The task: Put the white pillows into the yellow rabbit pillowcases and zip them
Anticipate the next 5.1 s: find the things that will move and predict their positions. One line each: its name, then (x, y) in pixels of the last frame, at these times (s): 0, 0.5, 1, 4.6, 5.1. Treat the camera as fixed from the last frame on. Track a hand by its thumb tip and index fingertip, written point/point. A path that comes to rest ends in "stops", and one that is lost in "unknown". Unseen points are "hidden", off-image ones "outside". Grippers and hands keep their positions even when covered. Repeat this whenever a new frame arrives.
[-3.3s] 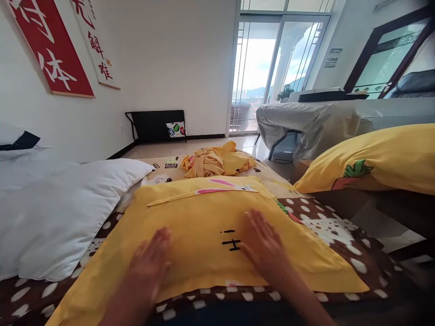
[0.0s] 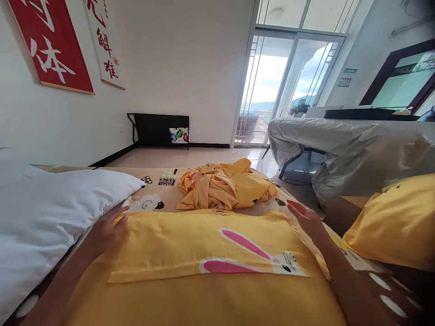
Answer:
pillow in yellow rabbit pillowcase: (211, 281) (211, 281) (200, 273) hidden (213, 320)
left hand: (126, 217)/(129, 208) (121, 228)/(122, 227) (119, 223)/(120, 229) unknown
right hand: (287, 206)/(283, 201) (272, 224)/(270, 217) (277, 221)/(282, 226) unknown

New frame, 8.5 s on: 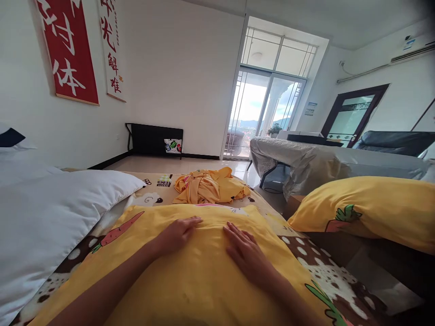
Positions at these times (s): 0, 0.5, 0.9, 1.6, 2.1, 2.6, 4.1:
left hand: (194, 227)/(202, 221) (214, 234)/(215, 220) (165, 259)/(173, 240) (196, 225)/(196, 215) (201, 217)/(202, 214) (171, 208)/(171, 211) (173, 220)/(173, 212)
right hand: (229, 248)/(224, 228) (231, 269)/(215, 258) (263, 244)/(261, 233) outside (200, 213)/(195, 207) (233, 212)/(232, 218) (249, 214)/(247, 215)

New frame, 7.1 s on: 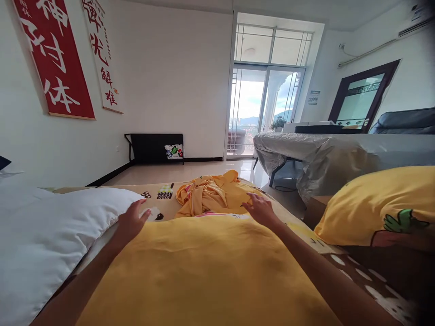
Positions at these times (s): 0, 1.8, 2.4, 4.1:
pillow in yellow rabbit pillowcase: (207, 274) (202, 276) (202, 276) (206, 303)
right hand: (244, 205)/(245, 196) (314, 299)/(295, 275) (220, 222)/(218, 220) (268, 230)/(274, 228)

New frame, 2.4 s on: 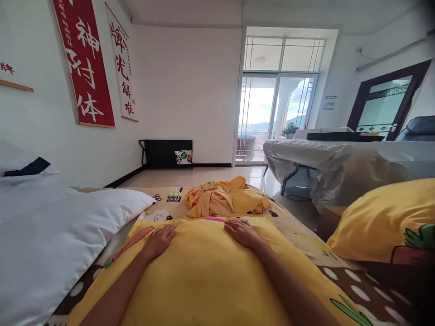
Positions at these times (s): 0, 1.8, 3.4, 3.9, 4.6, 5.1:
pillow in yellow rabbit pillowcase: (207, 276) (210, 286) hidden outside hidden hidden
empty yellow rabbit pillowcase: (211, 202) (211, 202) (211, 202) (211, 202) (206, 207) (197, 243)
right hand: (227, 225)/(224, 224) (263, 224)/(269, 224) unknown

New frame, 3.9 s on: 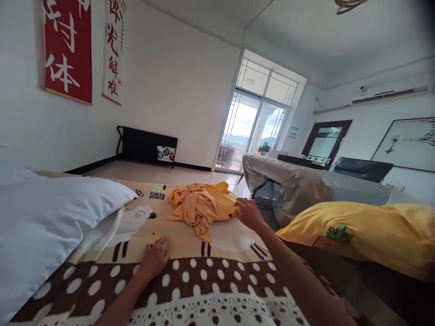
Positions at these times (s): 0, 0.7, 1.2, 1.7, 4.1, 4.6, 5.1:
empty yellow rabbit pillowcase: (195, 208) (196, 206) (189, 240) (174, 251) (184, 254) (180, 268) (174, 273)
left hand: (166, 250)/(170, 240) (172, 244)/(177, 230) (181, 275)/(182, 267) (152, 222)/(141, 232) (104, 209)/(102, 206) (113, 218)/(113, 213) (108, 218)/(99, 226)
right hand: (241, 209)/(236, 207) (188, 230)/(184, 231) (192, 271)/(191, 260) (202, 257)/(203, 266) (250, 214)/(246, 212) (227, 237)/(223, 235) (229, 256)/(224, 255)

